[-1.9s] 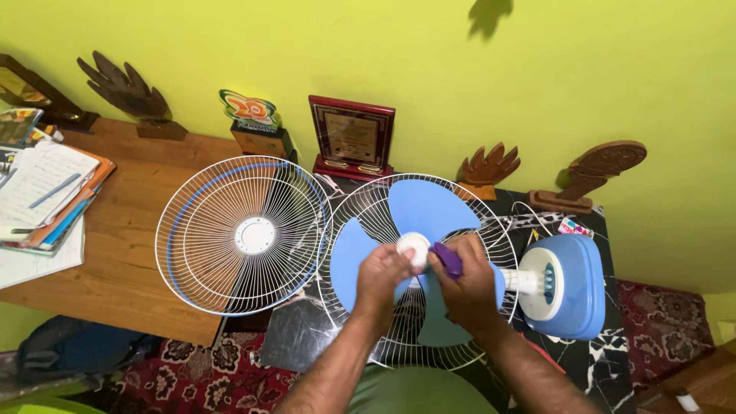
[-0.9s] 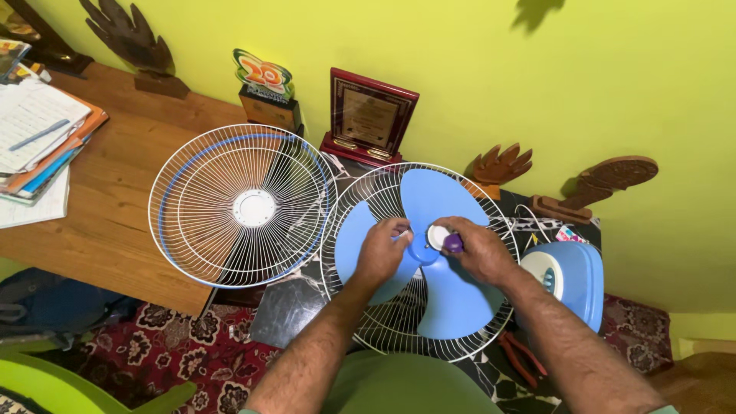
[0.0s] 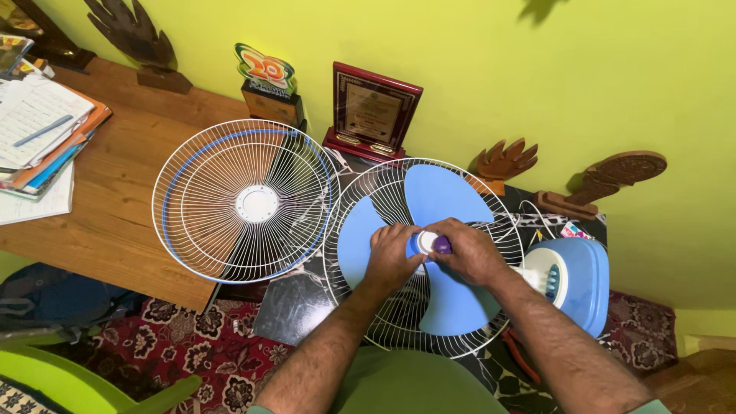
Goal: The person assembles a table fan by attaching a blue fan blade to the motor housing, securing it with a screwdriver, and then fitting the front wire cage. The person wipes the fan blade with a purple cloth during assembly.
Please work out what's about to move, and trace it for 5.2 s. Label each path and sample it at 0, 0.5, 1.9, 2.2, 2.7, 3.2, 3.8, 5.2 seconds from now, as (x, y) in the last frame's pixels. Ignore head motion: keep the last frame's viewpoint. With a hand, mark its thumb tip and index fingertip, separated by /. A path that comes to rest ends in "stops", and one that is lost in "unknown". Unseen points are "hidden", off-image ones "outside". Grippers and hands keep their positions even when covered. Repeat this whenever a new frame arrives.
purple cloth: (442, 244) (442, 242) (447, 265) (445, 244) (434, 253) (452, 240) (447, 235) (442, 240)
left hand: (427, 260)/(420, 230) (418, 256)/(420, 228) (400, 253)/(415, 221) (400, 252)/(411, 219) (396, 247)/(409, 221) (396, 247)/(408, 220) (396, 247)/(409, 221) (404, 255)/(410, 220)
right hand: (430, 257)/(427, 231) (425, 256)/(434, 235) (438, 273)/(429, 267) (423, 255)/(439, 235) (438, 260)/(420, 243) (438, 249)/(440, 240) (431, 248)/(436, 229) (429, 252)/(429, 228)

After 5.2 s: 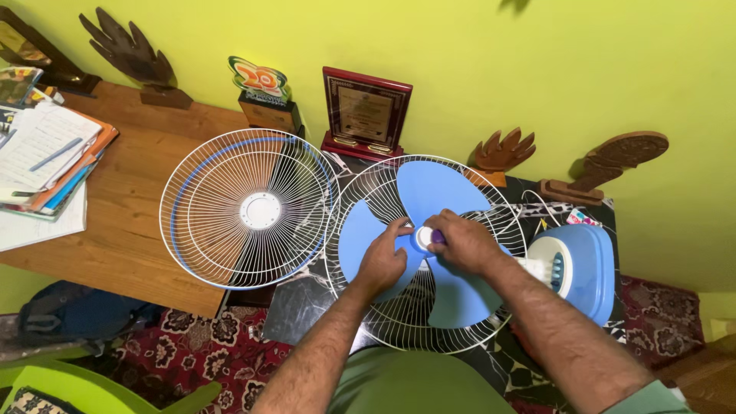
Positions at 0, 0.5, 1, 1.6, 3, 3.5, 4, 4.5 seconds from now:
white blade locking cap: (424, 237) (422, 236) (423, 235) (423, 239) (439, 244) stops
purple cloth: (437, 236) (427, 239) (436, 234) (431, 241) (524, 279) (522, 271) (500, 255) (499, 259)
blue fan blade: (420, 244) (418, 243) (418, 242) (420, 245) (443, 250) (443, 250) (435, 241) (435, 251)
left hand: (400, 253)/(405, 218) (424, 257)/(415, 225) (426, 254)/(417, 226) (425, 256)/(416, 227) (376, 290)/(353, 269) (375, 292)/(356, 270) (378, 292)/(360, 271) (382, 293)/(360, 270)
right hand: (424, 248)/(424, 225) (418, 251)/(424, 226) (422, 251)/(432, 229) (424, 251)/(422, 225) (508, 273)/(498, 271) (507, 263)/(504, 261) (487, 253)/(497, 227) (462, 291)/(460, 286)

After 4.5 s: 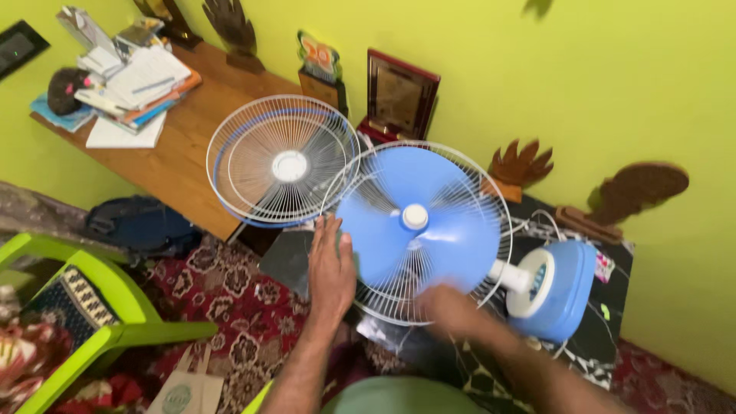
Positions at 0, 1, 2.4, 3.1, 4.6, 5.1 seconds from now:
purple cloth: (471, 248) (464, 251) (411, 262) (490, 273) (495, 264) (501, 271)
left hand: (345, 230)/(336, 213) (359, 236)/(351, 216) (358, 194)/(350, 162) (340, 183)/(333, 197) (370, 161)/(355, 165) (345, 173)/(356, 190)
right hand: (427, 266)/(430, 265) (451, 244)/(448, 238) (436, 236)/(436, 218) (502, 230)/(506, 241) (514, 231)/(514, 237) (521, 233)/(524, 244)

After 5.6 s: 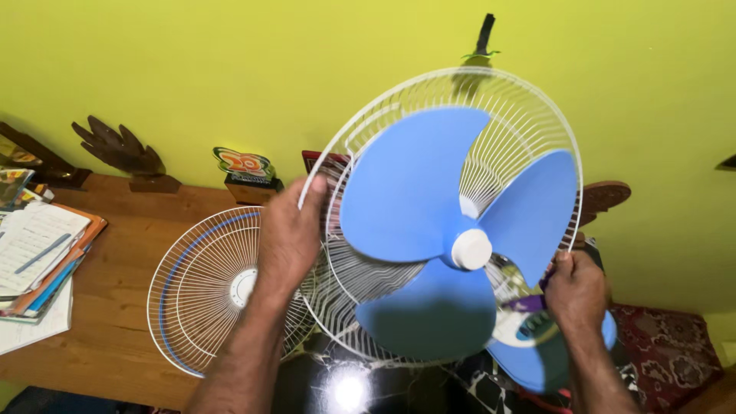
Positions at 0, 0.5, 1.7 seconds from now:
purple cloth: (529, 302) (475, 291) (452, 288)
table fan with rear cage: (462, 232) (478, 212) (453, 213)
left hand: (321, 178)/(332, 194) (419, 145)/(416, 130) (414, 168)/(417, 144)
right hand: (564, 255)/(553, 269) (500, 264)/(493, 269) (461, 270)/(456, 268)

